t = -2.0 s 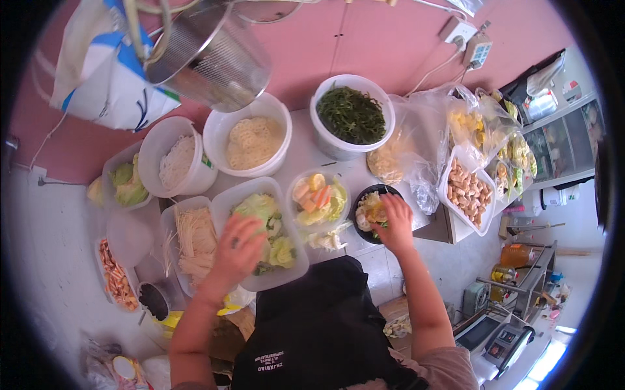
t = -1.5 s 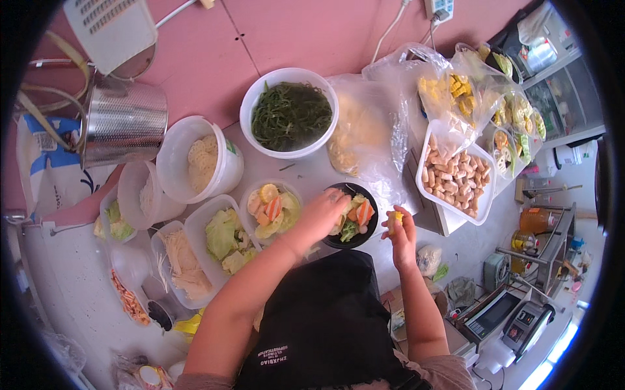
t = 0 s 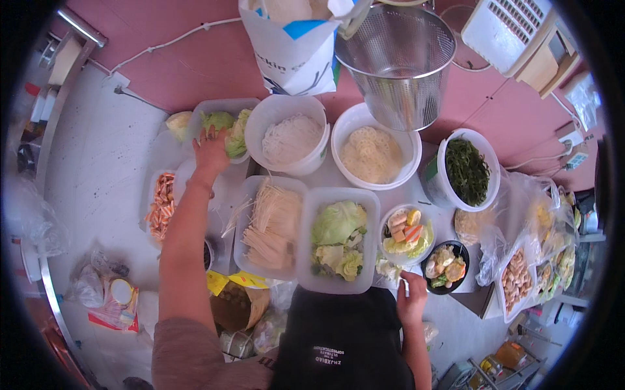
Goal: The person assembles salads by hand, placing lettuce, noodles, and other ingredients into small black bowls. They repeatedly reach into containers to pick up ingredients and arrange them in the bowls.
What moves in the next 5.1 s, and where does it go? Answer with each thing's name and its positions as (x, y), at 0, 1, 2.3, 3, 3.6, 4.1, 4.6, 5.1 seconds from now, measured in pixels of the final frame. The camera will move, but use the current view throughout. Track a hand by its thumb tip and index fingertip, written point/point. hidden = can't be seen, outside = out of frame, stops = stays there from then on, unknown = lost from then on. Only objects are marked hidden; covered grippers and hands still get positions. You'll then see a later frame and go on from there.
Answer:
large green cabbage leaf: (339, 222) (339, 222) (339, 222) (339, 222) (339, 222) (339, 222) (342, 219) (318, 202)
small pale cabbage leaf: hidden hidden (396, 258) (442, 267) stops
left hand: (222, 149)/(224, 130) (324, 240)/(323, 230) (376, 270)/(389, 273) (327, 250)/(329, 242) (389, 251)/(393, 238) (376, 232)/(379, 226) (332, 224)/(329, 205) (315, 218)/(315, 201)
right hand: (404, 284)/(405, 276) (336, 248)/(344, 230) (419, 274)/(423, 247) (456, 273)/(473, 262) (422, 248)/(419, 236) (441, 246)/(438, 241) (428, 256)/(429, 245) (375, 272)/(381, 253)

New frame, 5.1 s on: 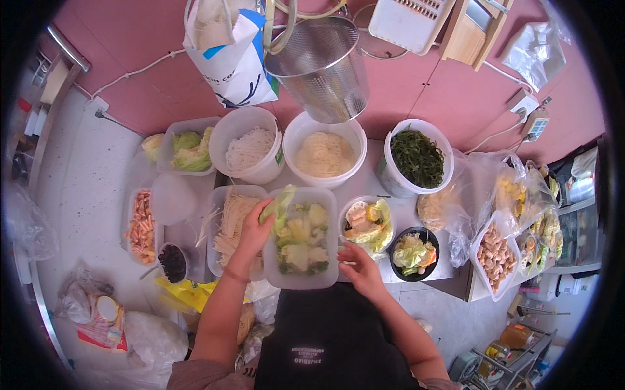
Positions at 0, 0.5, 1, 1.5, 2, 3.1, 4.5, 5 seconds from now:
pale cabbage wedge: (153, 147) (153, 147) (153, 147) (153, 147) (153, 147) (153, 147) (148, 143) (134, 147)
leafy half cabbage: (193, 157) (193, 157) (193, 157) (193, 157) (193, 157) (181, 154) (202, 135) (217, 141)
large green cabbage leaf: (279, 206) (350, 266) (328, 270) (374, 274) (363, 274) (297, 233) hidden hidden
left hand: (278, 221)/(277, 206) (296, 249)/(303, 226) (300, 243)/(293, 227) (264, 242)/(263, 231) (312, 269)/(314, 259) (166, 165)/(157, 152) (150, 150)/(142, 137) (135, 159)/(121, 145)
right hand: (342, 265)/(345, 247) (362, 264)/(359, 253) (351, 264)/(334, 256) (400, 274)/(378, 266) (392, 271)/(370, 264) (307, 253)/(307, 244) (190, 149)/(198, 119) (191, 153)/(185, 138)

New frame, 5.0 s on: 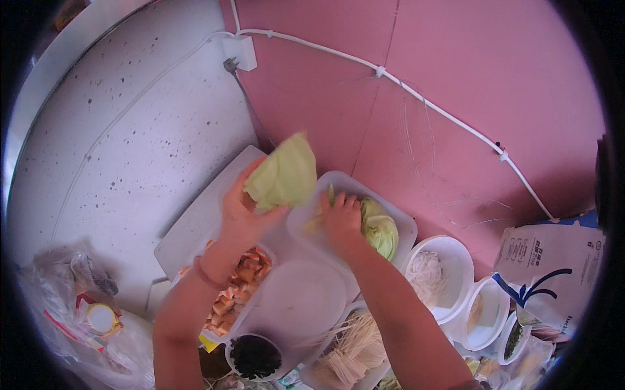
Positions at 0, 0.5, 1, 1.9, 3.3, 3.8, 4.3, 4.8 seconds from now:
pale cabbage wedge: (283, 175) (332, 219) (333, 228) stops
leafy half cabbage: (378, 230) (397, 258) (405, 329) (413, 371) (387, 384) outside outside outside
left hand: (285, 205)/(266, 159) (325, 252)/(343, 218) (395, 371)/(424, 356) outside/(419, 376) (382, 389)/(382, 379) outside/(397, 383) outside/(399, 388) (415, 359)/(407, 357)
right hand: (333, 216)/(335, 192) (411, 271)/(424, 236) (451, 364)/(445, 321) outside/(441, 375) (412, 378)/(423, 370) outside outside/(431, 387) outside

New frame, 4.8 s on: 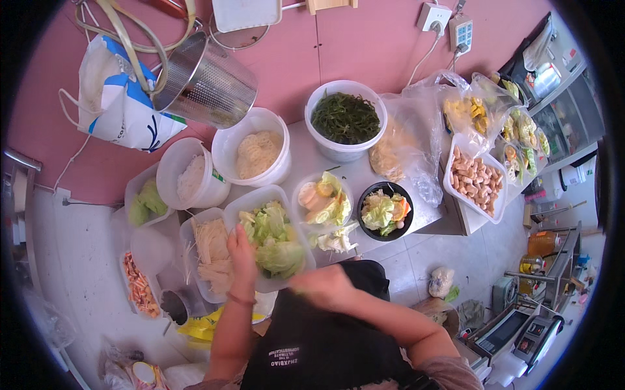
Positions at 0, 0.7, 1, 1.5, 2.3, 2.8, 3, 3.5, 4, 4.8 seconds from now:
smooth green cabbage piece: (301, 287) (421, 235) (425, 230) (393, 217) (383, 225) stops
bunch of white noodles: hidden hidden hidden hidden hidden hidden hidden hidden (207, 175) (165, 167)
left hand: (246, 228)/(249, 230) (326, 217)/(329, 198) (376, 224)/(387, 207) (372, 223)/(375, 190) (287, 203)/(282, 201) (289, 202)/(282, 196) (294, 204)/(287, 198) (212, 182)/(208, 177) (201, 178)/(203, 169) (152, 153)/(148, 155)
right hand: (305, 284)/(299, 275) (427, 231)/(428, 222) (430, 232)/(434, 220) (401, 229)/(413, 212) (403, 227)/(407, 224) (406, 232)/(409, 228) (404, 234)/(407, 229) (333, 219)/(320, 201) (332, 218)/(325, 209) (329, 223)/(322, 208)

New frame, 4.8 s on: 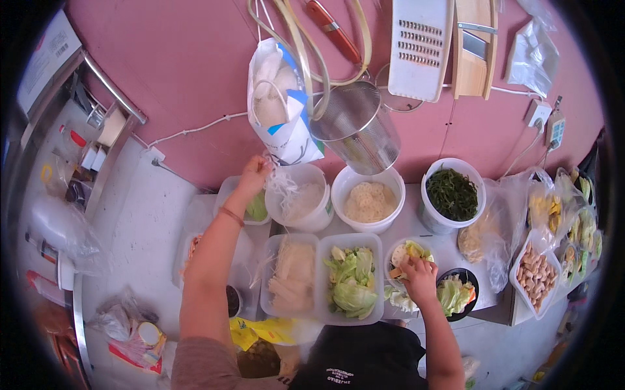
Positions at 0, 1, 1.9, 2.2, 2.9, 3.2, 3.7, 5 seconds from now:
bunch of white noodles: (278, 181) (292, 196) (284, 201) (288, 221) (276, 214) (259, 209) (266, 203) (438, 216)
small clump of white noodles: hidden hidden hidden hidden hidden (381, 218) (434, 253) (410, 254)
left hand: (270, 164)/(265, 164) (287, 193)/(286, 175) (281, 196)/(279, 182) (287, 211)/(290, 209) (263, 208)/(265, 191) (254, 205)/(254, 192) (257, 196)/(258, 185) (462, 199)/(464, 202)
right hand: (404, 282)/(404, 266) (404, 283)/(403, 267) (331, 242)/(334, 218) (294, 220)/(296, 212) (312, 213)/(314, 206) (388, 207)/(386, 207) (432, 243)/(431, 241) (517, 282)/(512, 271)

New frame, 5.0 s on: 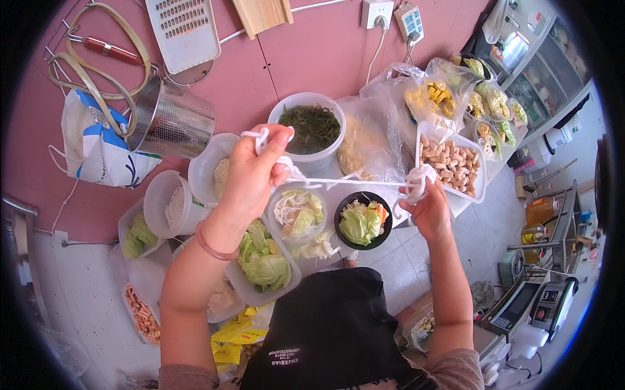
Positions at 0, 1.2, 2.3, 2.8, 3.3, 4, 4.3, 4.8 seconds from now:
black bowl: (363, 220) (363, 220) (360, 227) (362, 222) (363, 221) (361, 223) (352, 226) (481, 203)
clear plastic salad bowl: (298, 214) (298, 214) (294, 218) (289, 212) (271, 238) (266, 248) (261, 244) (387, 198)
bunch of white noodles: (280, 161) (134, 208) hidden hidden hidden hidden hidden hidden
small clump of white noodles: (417, 185) (357, 207) stops
left hand: (282, 133)/(290, 134) (109, 186)/(110, 180) (265, 212)/(261, 210) (257, 219)/(253, 213) (244, 254)/(238, 250) (241, 267)/(234, 262) (234, 264)/(227, 257) (335, 207)/(329, 196)
right hand: (425, 182)/(414, 173) (371, 224)/(368, 212) (386, 224)/(391, 220) (388, 220)/(391, 214) (391, 212)/(396, 209) (388, 217)/(391, 213) (383, 225)/(384, 221) (498, 219)/(499, 217)

